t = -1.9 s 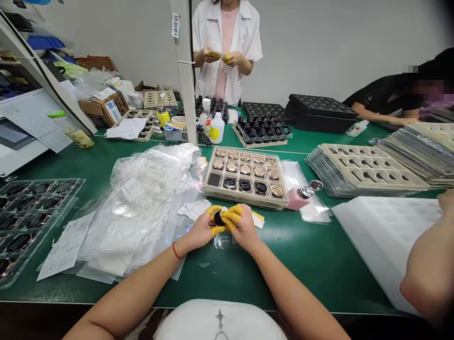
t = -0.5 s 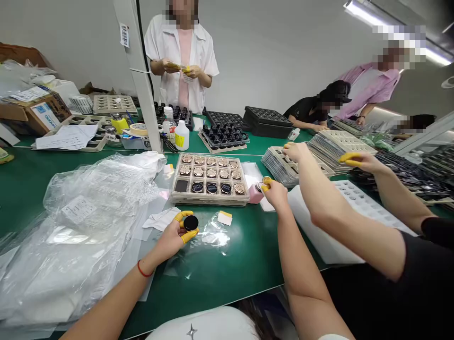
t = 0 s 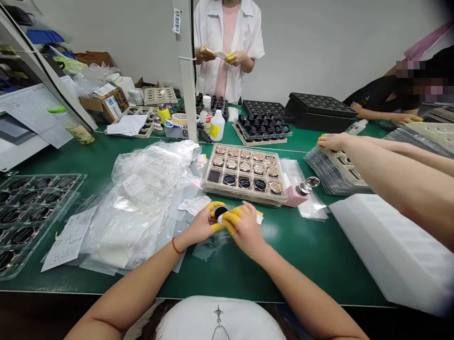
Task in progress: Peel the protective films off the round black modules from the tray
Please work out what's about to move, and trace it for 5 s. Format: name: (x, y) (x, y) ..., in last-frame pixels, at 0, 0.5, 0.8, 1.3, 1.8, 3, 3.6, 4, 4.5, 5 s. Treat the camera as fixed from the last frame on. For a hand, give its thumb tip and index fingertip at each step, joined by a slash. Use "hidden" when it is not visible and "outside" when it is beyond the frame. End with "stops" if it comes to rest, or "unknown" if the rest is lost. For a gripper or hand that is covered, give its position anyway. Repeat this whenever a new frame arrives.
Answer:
round black module: (220, 213) (220, 213) (221, 215) (210, 202) (213, 206) (223, 217) stops
small white wiping cloth: (221, 219) (216, 218) (225, 208) (237, 205) stops
clear plastic film sheet: (216, 242) (216, 242) (216, 242) (227, 226) (226, 235) (226, 237) (227, 238) (227, 238) (234, 237) (227, 246)
left hand: (226, 225)/(225, 208) (223, 225)/(226, 208) (228, 224)/(228, 209) (218, 211)/(214, 194) (220, 214)/(217, 198) (229, 228)/(230, 210) (229, 228)/(231, 211) (230, 228)/(230, 210) (231, 230)/(231, 213) (231, 230)/(232, 214)
right hand: (230, 217)/(225, 217) (223, 220)/(217, 220) (230, 210)/(224, 208) (242, 218)/(238, 199) (246, 209)/(242, 202) (228, 212)/(227, 213) (229, 212)/(229, 214) (235, 211)/(233, 209) (254, 217)/(250, 216) (237, 215)/(229, 210)

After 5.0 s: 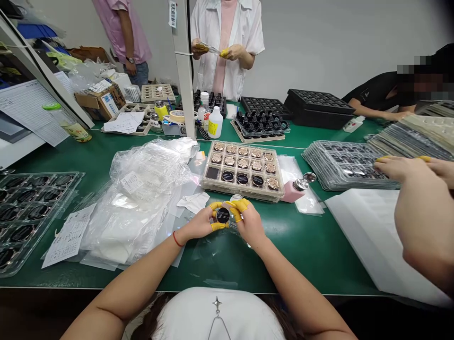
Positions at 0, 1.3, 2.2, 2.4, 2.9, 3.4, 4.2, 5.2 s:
round black module: (223, 215) (217, 196) (214, 172) stops
round black module: (216, 159) (216, 159) (215, 159) (212, 201) (222, 214) (223, 215) (222, 218) (220, 209)
small white wiping cloth: (236, 198) (236, 198) (236, 198) (236, 198) (236, 198) (236, 198) (234, 212) (221, 203)
left hand: (229, 225)/(230, 210) (224, 216)/(221, 194) (217, 206)/(218, 195) (218, 208)/(220, 195) (229, 222)/(228, 201) (228, 223)/(224, 203) (227, 233)/(229, 210) (225, 217)/(223, 201)
right hand: (235, 210)/(227, 206) (220, 192)/(217, 183) (216, 163)/(216, 158) (218, 197)/(213, 193) (225, 214)/(223, 212) (251, 208)/(251, 205) (235, 207)/(233, 208) (222, 210)/(219, 208)

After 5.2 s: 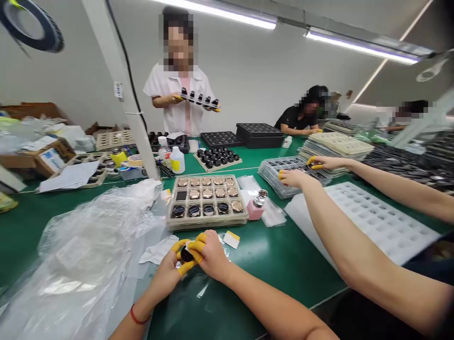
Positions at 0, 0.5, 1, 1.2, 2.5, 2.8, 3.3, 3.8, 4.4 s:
small white wiping cloth: (189, 246) (188, 254) (201, 240) (201, 244) stops
clear plastic film sheet: (207, 281) (207, 281) (207, 281) (204, 269) (192, 287) (191, 286) (188, 288) (210, 266) (184, 298)
left hand: (194, 261)/(191, 242) (193, 259)/(191, 241) (194, 261)/(190, 243) (191, 260)/(188, 242) (197, 267)/(196, 244) stops
right hand: (190, 254)/(187, 252) (189, 258)/(186, 257) (205, 235)/(202, 230) (215, 237)/(210, 237) (194, 249)/(194, 252) (196, 249)/(194, 252) (196, 249)/(194, 252) (233, 241)/(234, 240) (202, 249)/(197, 246)

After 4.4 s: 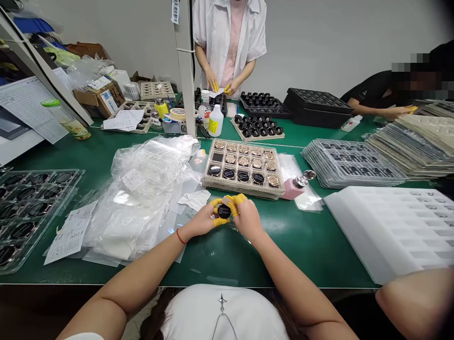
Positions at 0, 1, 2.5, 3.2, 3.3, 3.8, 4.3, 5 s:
round black module: (223, 211) (216, 156) stops
round black module: (231, 159) hidden (220, 215) (223, 210) (221, 209) (220, 210) (219, 204) (224, 210)
small white wiping cloth: (230, 203) (230, 203) hidden (233, 202) (224, 213) (218, 211) (235, 198) (235, 198)
clear plastic film sheet: (233, 236) (229, 246) (229, 246) (229, 246) (229, 246) (229, 246) (228, 236) (228, 240)
left hand: (230, 221)/(230, 204) (222, 211)/(223, 197) (230, 223)/(231, 203) (229, 222)/(228, 206) (228, 221)/(228, 205) (227, 219)/(228, 204) (223, 211)/(221, 194) (229, 220)/(229, 203)
right hand: (234, 207)/(229, 203) (221, 151)/(219, 148) (225, 214)/(220, 216) (233, 204)/(229, 204) (227, 211)/(224, 212) (223, 213)/(217, 213) (234, 203)/(230, 201) (231, 204)/(231, 208)

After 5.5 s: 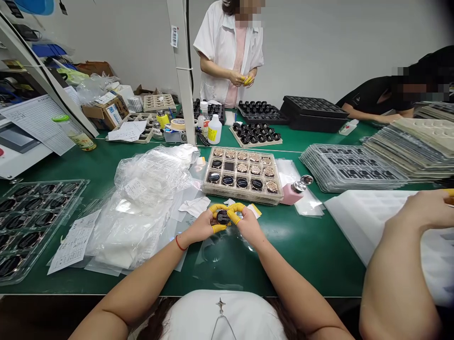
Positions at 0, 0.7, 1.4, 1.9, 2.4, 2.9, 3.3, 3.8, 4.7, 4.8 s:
clear plastic film sheet: (226, 247) (226, 248) (237, 236) (226, 249) stops
right hand: (229, 212)/(228, 214) (229, 213)/(228, 215) (255, 211)/(255, 210) (230, 215)/(226, 212) (233, 220)/(223, 218) (233, 225)/(224, 224) (231, 220)/(226, 215) (236, 225)/(226, 224) (237, 213)/(233, 206) (228, 206)/(225, 195)

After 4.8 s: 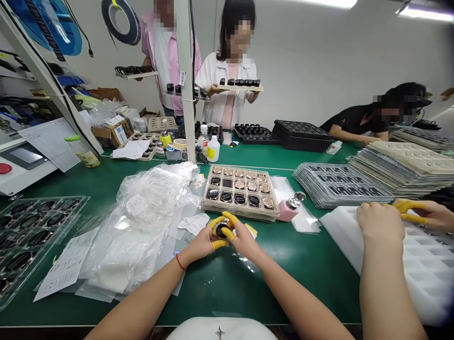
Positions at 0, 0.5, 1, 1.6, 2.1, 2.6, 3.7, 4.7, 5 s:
round black module: (222, 230) (227, 183) stops
round black module: (240, 184) (240, 184) (240, 184) (239, 187) (217, 234) (223, 236) (219, 227) (208, 211) (207, 213)
clear plastic film sheet: (228, 264) (228, 264) (228, 264) (228, 264) (228, 264) (228, 264) (228, 264) (231, 248) (225, 255)
left hand: (228, 242)/(226, 218) (225, 237)/(226, 226) (225, 239)/(227, 227) (227, 241)/(228, 228) (222, 232)/(224, 220) (231, 247)/(230, 223) (225, 241)/(225, 225) (211, 216)/(209, 208) (211, 219)/(203, 205)
right hand: (227, 223)/(225, 212) (233, 178)/(233, 177) (237, 185)/(242, 183) (240, 185)/(244, 183) (225, 223)/(219, 222) (227, 238)/(225, 236) (222, 232)/(217, 232) (241, 256)/(228, 253) (237, 274)/(225, 263)

